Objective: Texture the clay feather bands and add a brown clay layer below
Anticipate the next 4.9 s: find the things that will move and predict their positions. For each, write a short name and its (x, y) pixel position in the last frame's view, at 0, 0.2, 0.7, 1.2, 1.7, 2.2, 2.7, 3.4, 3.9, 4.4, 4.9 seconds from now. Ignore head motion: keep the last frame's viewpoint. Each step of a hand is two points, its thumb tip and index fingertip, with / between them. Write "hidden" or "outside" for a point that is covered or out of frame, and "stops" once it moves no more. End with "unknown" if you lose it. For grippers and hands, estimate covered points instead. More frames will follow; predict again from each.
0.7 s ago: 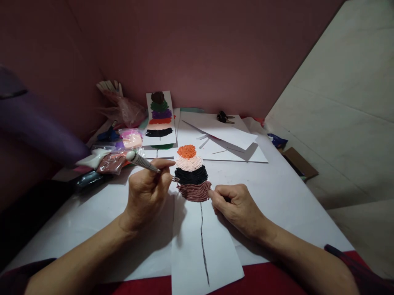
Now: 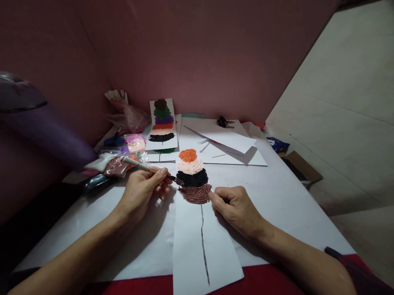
fork with striped white handle: (151, 170) (153, 171) (154, 173) (155, 173) (151, 171) (165, 177) (153, 177) (170, 186) (169, 185) (164, 180) (154, 176)
left hand: (171, 168)/(170, 177) (171, 169)/(170, 179) (171, 173)/(171, 181) (173, 173)/(170, 185) (168, 170)/(167, 177) (182, 177)/(183, 180) (174, 175)/(176, 182) (188, 189)/(190, 198) (185, 189)/(190, 190) (178, 184)/(182, 183) (167, 178)/(171, 176)

